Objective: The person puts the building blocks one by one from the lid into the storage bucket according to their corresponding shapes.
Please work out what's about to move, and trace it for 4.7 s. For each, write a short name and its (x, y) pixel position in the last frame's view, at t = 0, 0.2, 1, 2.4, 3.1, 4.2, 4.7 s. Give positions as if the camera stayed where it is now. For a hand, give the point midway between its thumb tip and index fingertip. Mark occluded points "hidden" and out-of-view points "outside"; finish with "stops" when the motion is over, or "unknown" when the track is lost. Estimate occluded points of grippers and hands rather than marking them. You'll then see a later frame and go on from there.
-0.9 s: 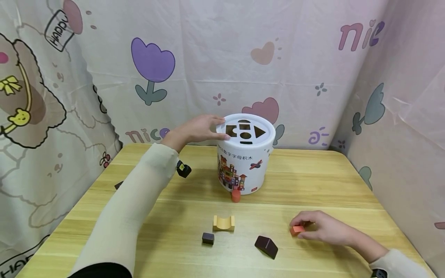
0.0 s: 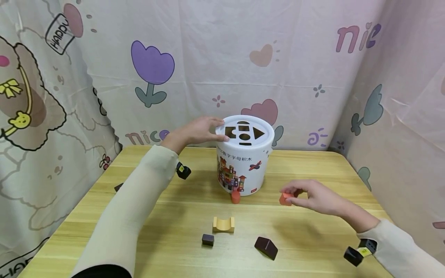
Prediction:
small orange-red square block: (286, 199) (282, 189) (269, 154) (246, 140) hidden hidden hidden
right hand: (280, 198) (277, 189) (264, 153) (237, 141) (248, 140) (267, 171) (269, 195)

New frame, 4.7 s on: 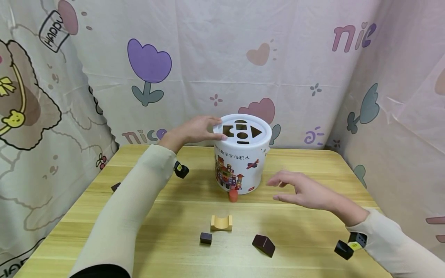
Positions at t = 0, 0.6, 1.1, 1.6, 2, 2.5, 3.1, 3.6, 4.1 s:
dark brown triangular block: (264, 245) (264, 245) (264, 245) (263, 245) (264, 244) (265, 241) (262, 236) (264, 230) (265, 228)
right hand: (267, 193) (264, 223) (259, 242) (255, 254) (254, 252) (258, 247) (255, 240) (255, 232) (256, 232)

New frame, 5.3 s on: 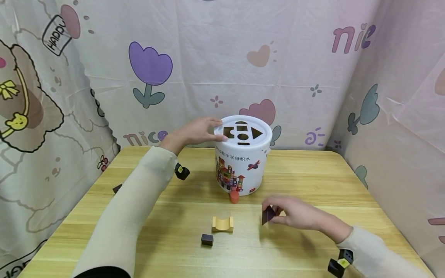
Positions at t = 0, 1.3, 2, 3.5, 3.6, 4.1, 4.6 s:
dark brown triangular block: (268, 215) (277, 151) (269, 130) (256, 129) hidden hidden hidden
right hand: (262, 219) (269, 158) (260, 132) (247, 131) (247, 131) (250, 128) (257, 132)

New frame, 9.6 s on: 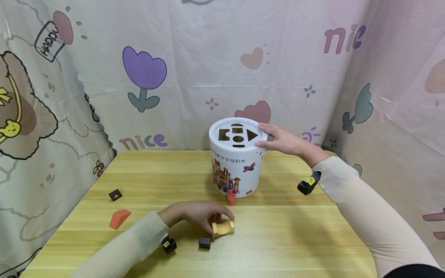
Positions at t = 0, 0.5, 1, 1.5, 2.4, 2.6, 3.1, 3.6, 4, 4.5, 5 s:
yellow arch block: (223, 228) (224, 220) (220, 199) (215, 172) (216, 134) (218, 130) (221, 128) (224, 131) hidden hidden hidden
left hand: (220, 232) (222, 222) (218, 203) (214, 175) (217, 135) (220, 130) (224, 128) (226, 132) (226, 134) (221, 134) (211, 147)

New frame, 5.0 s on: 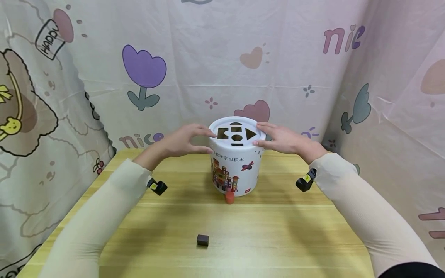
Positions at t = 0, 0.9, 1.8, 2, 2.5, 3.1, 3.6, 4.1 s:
small dark brown square block: (202, 240) (202, 240) (202, 240) (202, 240) (203, 241) (210, 215) (216, 180) (222, 153)
left hand: (209, 145) (200, 198) (201, 241) (201, 247) (200, 244) (209, 218) (216, 181) (223, 153)

